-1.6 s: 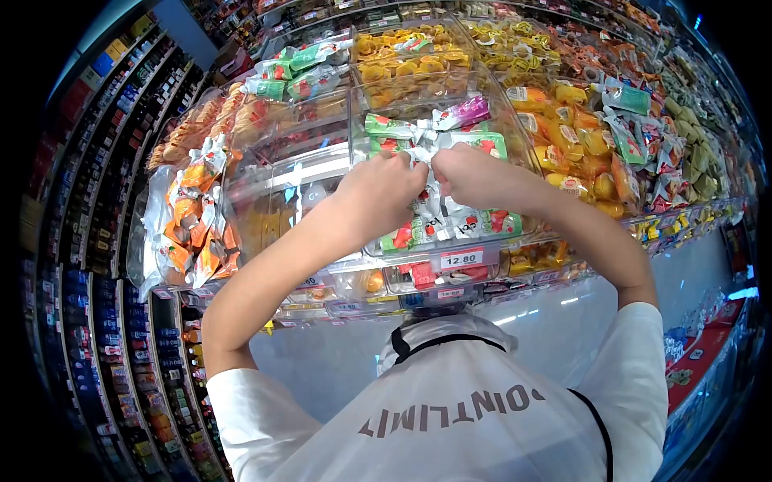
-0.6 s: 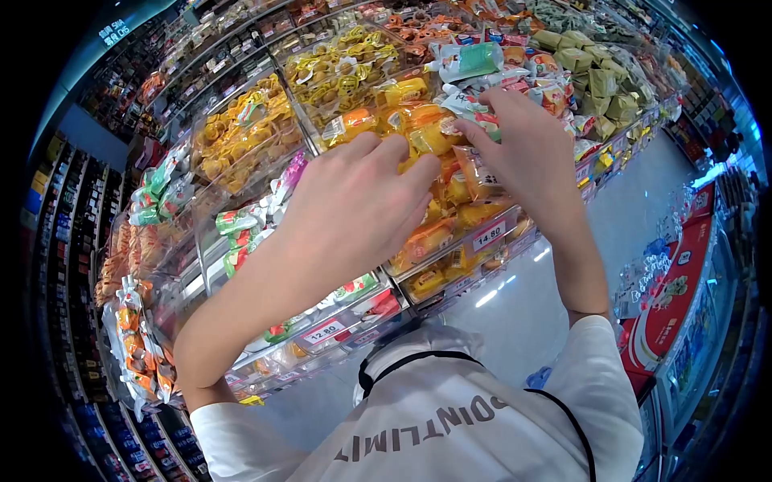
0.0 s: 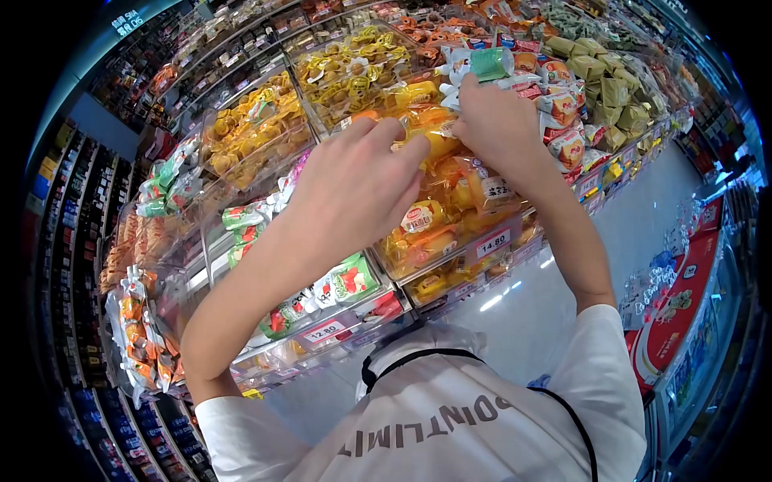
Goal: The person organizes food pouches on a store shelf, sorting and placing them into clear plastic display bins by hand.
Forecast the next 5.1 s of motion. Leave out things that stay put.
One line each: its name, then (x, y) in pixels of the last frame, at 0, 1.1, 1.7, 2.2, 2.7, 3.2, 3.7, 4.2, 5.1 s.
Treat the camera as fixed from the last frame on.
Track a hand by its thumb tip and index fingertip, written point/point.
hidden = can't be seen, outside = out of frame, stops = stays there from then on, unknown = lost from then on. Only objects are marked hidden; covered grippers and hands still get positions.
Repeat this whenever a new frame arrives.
green and white apple jelly pouch: (454, 101) (298, 237) (309, 226) (310, 216) stops
green and white apple jelly pouch: (485, 64) (485, 64) (485, 64) (485, 64) (486, 45) (406, 35) (287, 226) (307, 267) (305, 258)
left hand: (409, 176)/(408, 152) (265, 257)/(264, 236) (287, 264)/(287, 254) (349, 199)/(347, 179) (444, 117)/(447, 93) (417, 70)/(405, 52) (279, 273)/(262, 244) (269, 322)/(283, 296) (255, 315)/(262, 300)
right hand: (470, 114)/(476, 100) (313, 252)/(304, 227) (335, 272)/(316, 255) (398, 128)/(398, 102) (467, 81)/(469, 58) (413, 72)/(434, 61) (270, 267)/(280, 243) (261, 277)/(267, 263) (301, 292)/(301, 284)

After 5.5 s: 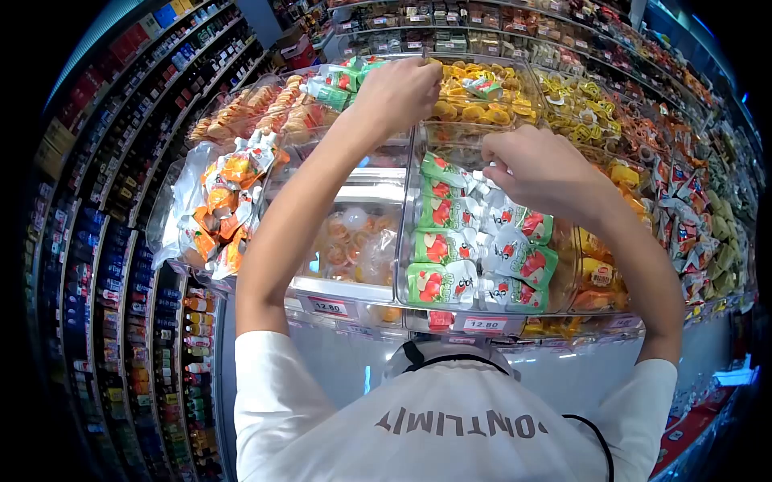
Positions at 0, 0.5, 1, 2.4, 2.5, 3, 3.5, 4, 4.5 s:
green and white apple jelly pouch: (481, 87) (481, 87) (474, 81) (511, 266) (509, 267) (515, 276) (511, 292) stops
green and white apple jelly pouch: hidden (385, 73) (385, 73) (385, 73) (385, 73) (385, 73) (385, 73) (409, 74) (399, 41)
left hand: (434, 92)/(429, 81) (469, 73)/(475, 60) (471, 88)/(473, 75) (489, 283)/(496, 263) (484, 288)/(489, 271) (504, 278)/(488, 270) (438, 102)/(433, 95) (404, 82)/(403, 62) (409, 56)/(398, 39)
right hand: (495, 170)/(502, 164) (512, 72)/(517, 68) (481, 96)/(483, 83) (528, 300)/(527, 280) (524, 299)/(523, 281) (537, 288)/(533, 278) (467, 156)/(481, 150) (417, 78)/(422, 66) (420, 29)/(438, 31)

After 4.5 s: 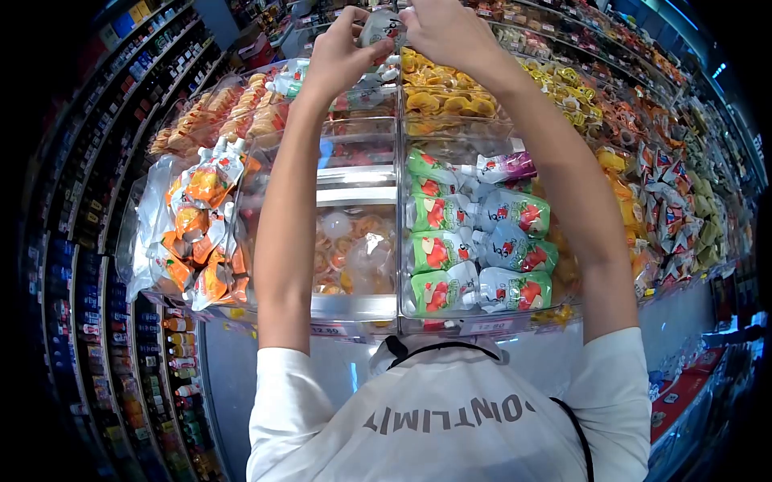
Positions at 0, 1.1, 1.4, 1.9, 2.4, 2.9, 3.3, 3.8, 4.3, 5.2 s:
green and white apple jelly pouch: (380, 29) (452, 171) (450, 171) (440, 162) stops
green and white apple jelly pouch: hidden (364, 65) (364, 65) (382, 69) (425, 37) (494, 142) (501, 153) (517, 158) stops
green and white apple jelly pouch: hidden (311, 72) (311, 72) (311, 72) (311, 72) (311, 72) (311, 72) (311, 72) (315, 75) (422, 67)
left hand: (393, 45)/(379, 27) (426, 175)/(436, 157) (429, 173)/(441, 155) (373, 75)/(372, 71) (410, 25)/(402, 23) (445, 147)/(441, 136) (437, 157)/(439, 146) (384, 59)/(383, 57) (296, 77)/(286, 75) (397, 44)/(404, 19)
right hand: (407, 15)/(425, 17) (471, 164)/(476, 169) (471, 160)/(485, 164) (470, 110)/(488, 122) (453, 97)/(480, 59) (495, 169)/(495, 142) (513, 179)/(515, 144) (465, 111)/(486, 108) (420, 118)/(416, 93) (409, 107)/(433, 63)

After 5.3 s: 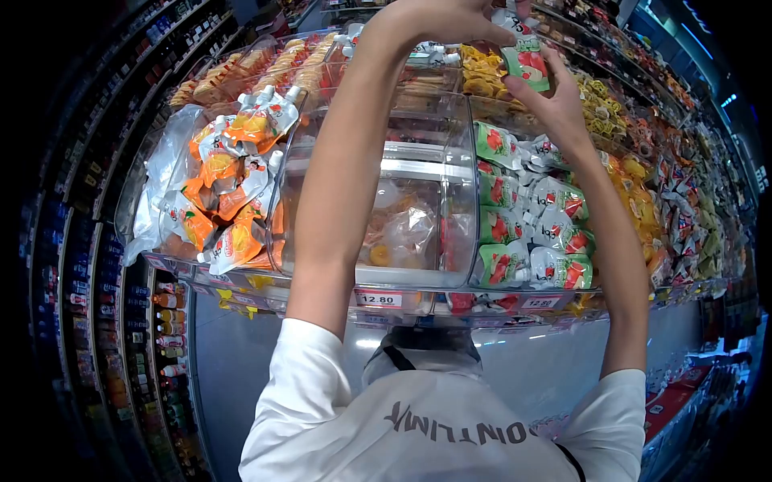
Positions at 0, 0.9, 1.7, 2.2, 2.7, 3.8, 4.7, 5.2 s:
green and white apple jelly pouch: (525, 58) (544, 111) (512, 148) (503, 175) (500, 181) (503, 174) stops
green and white apple jelly pouch: hidden (393, 39) (393, 39) (393, 39) (393, 39) (353, 39) (559, 119) (540, 167)
left hand: (506, 25)/outside (563, 62)/(562, 50) (512, 150)/(515, 133) (501, 164)/(501, 148) (504, 184)/(496, 156) (391, 28)/(381, 22) (544, 110)/(522, 101) (512, 161)/(511, 140)
right hand: (505, 79)/(521, 50) (549, 78)/(540, 80) (537, 144)/(543, 140) (522, 171)/(531, 176) (520, 169)/(532, 171) (477, 101)/(471, 59) (550, 144)/(533, 113) (556, 209)/(550, 174)

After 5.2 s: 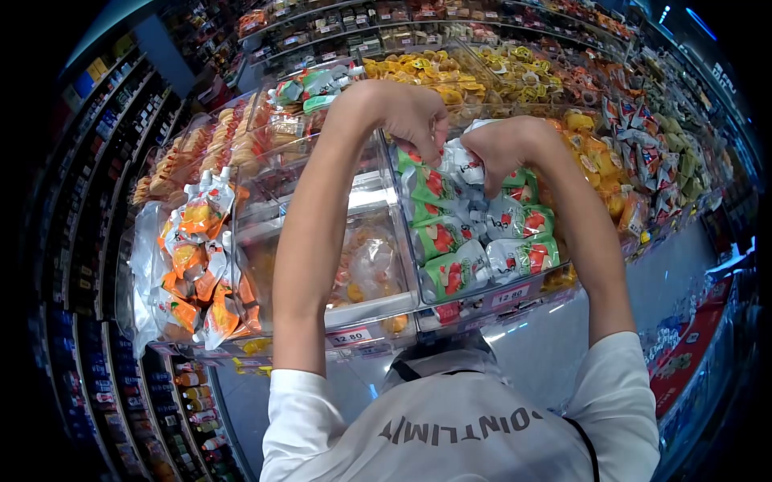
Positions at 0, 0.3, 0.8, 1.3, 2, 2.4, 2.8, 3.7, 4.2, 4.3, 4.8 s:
green and white apple jelly pouch: (468, 163) (482, 163) (480, 169) (498, 167) stops
green and white apple jelly pouch: (322, 82) (322, 82) (331, 75) (337, 69) (332, 49) (393, 55) (476, 125) (466, 228) (450, 228) stops
left hand: (432, 170)/(429, 147) (434, 165)/(435, 147) (357, 57)/(360, 50) (331, 79)/(325, 61) (349, 76)/(319, 37) (371, 77)/(368, 23) (459, 139)/(453, 104) (447, 243)/(436, 200) (441, 201)/(448, 175) (431, 197)/(435, 172) (441, 181)/(424, 166)
right hand: (499, 197)/(483, 164) (509, 189)/(468, 143) (509, 191)/(467, 151) (359, 65)/(356, 58) (350, 55)/(354, 45) (416, 36)/(417, 59) (510, 112)/(499, 131) (494, 220)/(505, 220) (489, 215)/(483, 196) (481, 193)/(474, 173) (482, 177)/(481, 169)

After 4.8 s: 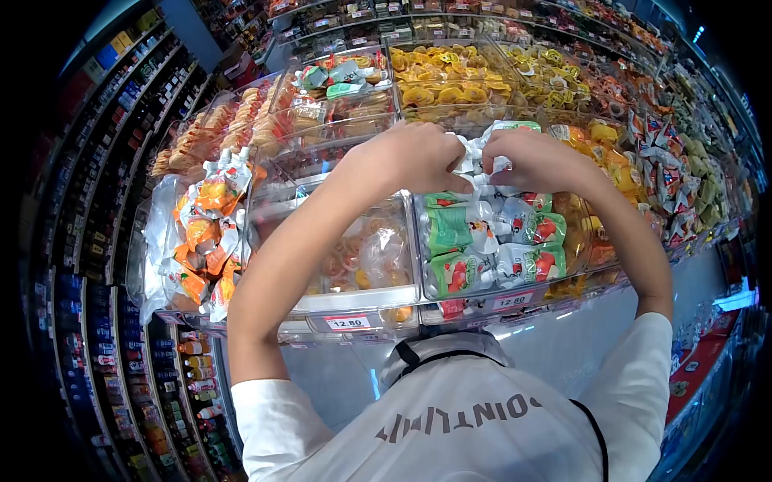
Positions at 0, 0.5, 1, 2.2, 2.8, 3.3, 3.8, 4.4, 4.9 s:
green and white apple jelly pouch: (346, 74) (361, 73) (365, 23) (524, 219) (535, 219) stops
green and white apple jelly pouch: (347, 89) (347, 89) (347, 89) (347, 89) (347, 89) (356, 88) (355, 80) (362, 33) (487, 148)
left hand: (456, 180)/(440, 163) (351, 67)/(356, 65) (352, 13)/(348, 17) (474, 242)/(473, 219) (444, 123)/(437, 119) (345, 88)/(350, 81) (341, 89)/(347, 86) (363, 52)/(342, 33) (479, 180)/(476, 116)
right hand: (498, 179)/(498, 171) (433, 110)/(437, 100) (350, 51)/(369, 16) (544, 240)/(547, 209) (488, 163)/(496, 143) (366, 83)/(372, 84) (360, 91)/(375, 87) (380, 16)/(395, 21) (523, 135)/(525, 134)

